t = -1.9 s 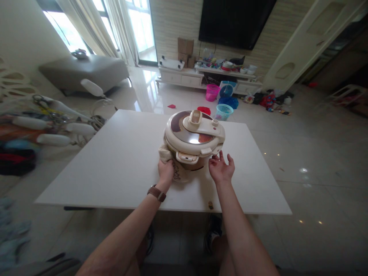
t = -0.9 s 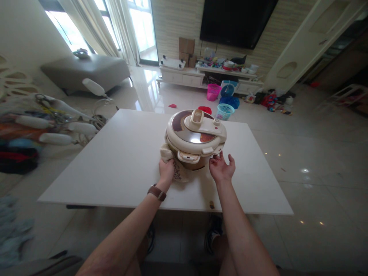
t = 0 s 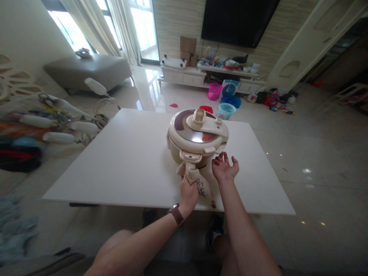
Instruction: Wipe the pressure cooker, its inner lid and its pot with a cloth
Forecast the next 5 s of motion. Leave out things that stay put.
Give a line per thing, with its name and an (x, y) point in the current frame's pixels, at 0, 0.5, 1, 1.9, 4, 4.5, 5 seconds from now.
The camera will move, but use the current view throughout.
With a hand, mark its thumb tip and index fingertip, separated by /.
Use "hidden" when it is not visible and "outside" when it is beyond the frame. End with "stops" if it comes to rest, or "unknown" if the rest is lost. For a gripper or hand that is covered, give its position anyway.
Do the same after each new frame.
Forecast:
beige cloth with brown pattern: (195, 179) (204, 178) (197, 181) (159, 139) hidden (209, 190) (209, 194)
left hand: (197, 178)/(195, 168) (205, 182)/(210, 173) (197, 174)/(200, 168) (167, 151)/(159, 137) unknown
right hand: (231, 157)/(227, 153) (233, 157)/(229, 154) (238, 158)/(234, 154) (236, 157)/(232, 154) (215, 175)/(208, 183) (216, 187)/(212, 185) (220, 187)/(215, 184)

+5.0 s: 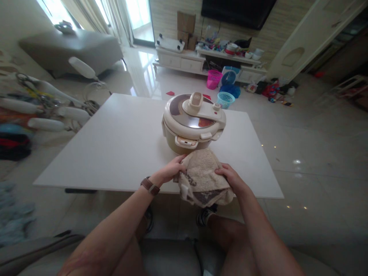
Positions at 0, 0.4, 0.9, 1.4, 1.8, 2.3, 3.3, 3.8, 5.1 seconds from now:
beige cloth with brown pattern: (204, 179) (198, 178) (228, 158) (220, 124) (209, 122) (209, 127) (214, 150) (204, 156) (204, 168)
left hand: (186, 173)/(194, 159) (186, 164)/(196, 155) (184, 153)/(190, 155) (176, 152)/(178, 151) (174, 150)/(175, 149) (172, 143)/(173, 145) (176, 138)/(178, 148) (176, 138)/(177, 148) (192, 158)/(198, 159)
right hand: (215, 172)/(210, 169) (215, 174)/(206, 167) (246, 160)/(241, 153) (209, 143)/(213, 133) (199, 139)/(202, 124) (201, 149)/(202, 134) (211, 147)/(210, 146) (202, 151)/(204, 149) (213, 157)/(208, 154)

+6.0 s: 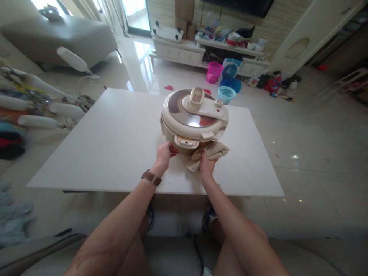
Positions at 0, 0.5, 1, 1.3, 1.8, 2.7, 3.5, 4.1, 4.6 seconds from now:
beige cloth with brown pattern: (208, 154) (200, 159) (202, 158) (203, 157) (202, 157) (204, 156) (211, 154) (213, 151) (218, 152)
left hand: (172, 144)/(173, 148) (166, 142)/(167, 145) (168, 141)/(168, 145) (168, 141)/(169, 145) (168, 141)/(168, 145) (169, 141)/(170, 145) (191, 148)/(194, 150) (196, 141)/(195, 146) (184, 145)/(183, 151)

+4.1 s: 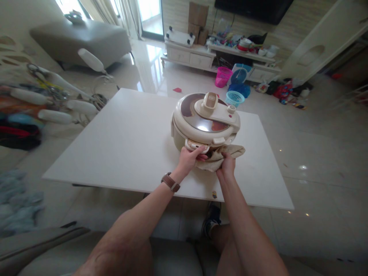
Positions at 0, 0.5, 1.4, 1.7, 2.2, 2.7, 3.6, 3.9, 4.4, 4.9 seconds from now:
cream and brown pressure cooker: (205, 124) (204, 126) (192, 140) (191, 140) (197, 135) (201, 131) stops
beige cloth with brown pattern: (221, 156) (227, 157) (232, 169) (233, 178) (233, 178) (233, 178) (229, 167) (229, 164) (243, 142) (231, 137)
left hand: (208, 146)/(205, 150) (194, 148)/(193, 154) (148, 152)/(151, 146) (175, 170)/(170, 155) (177, 154)/(175, 141) (184, 150)/(175, 134) (190, 151)/(178, 130) (192, 150)/(180, 128) (192, 150)/(179, 132) (185, 154)/(177, 139)
right hand: (223, 152)/(226, 147) (229, 152)/(232, 149) (242, 160)/(250, 158) (240, 148)/(236, 142) (242, 145)/(238, 137) (247, 146)/(242, 138) unknown

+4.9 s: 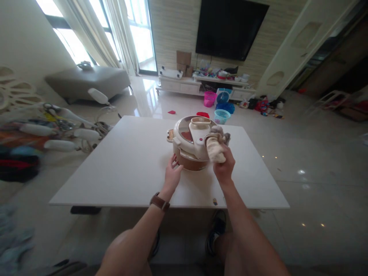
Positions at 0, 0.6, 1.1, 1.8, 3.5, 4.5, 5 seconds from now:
beige cloth with brown pattern: (217, 144) (193, 141) (215, 132) (209, 171) (147, 148) (185, 136) (183, 137)
left hand: (184, 164)/(176, 153) (182, 164)/(180, 155) (189, 167)/(182, 151) (187, 168)/(182, 152) (141, 151)/(143, 148) (188, 147)/(198, 131) (186, 147)/(192, 133)
right hand: (214, 154)/(215, 145) (195, 142)/(186, 138) (220, 142)/(221, 135) (205, 168)/(209, 166) (204, 171)/(202, 172) (188, 181)/(188, 182) (187, 180)/(188, 180)

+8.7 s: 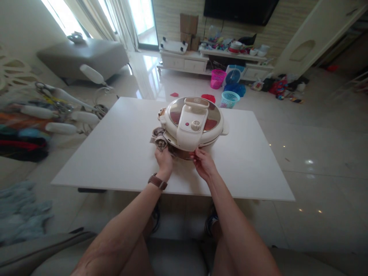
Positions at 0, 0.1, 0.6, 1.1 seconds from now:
beige cloth with brown pattern: (162, 141) (156, 138) (167, 157) (169, 157)
left hand: (167, 144)/(167, 142) (161, 139)/(161, 137) (172, 156)/(172, 155) (174, 157)/(175, 157)
right hand: (192, 146)/(192, 151) (185, 148)/(184, 154) (222, 134)/(221, 142) (220, 136)/(219, 143)

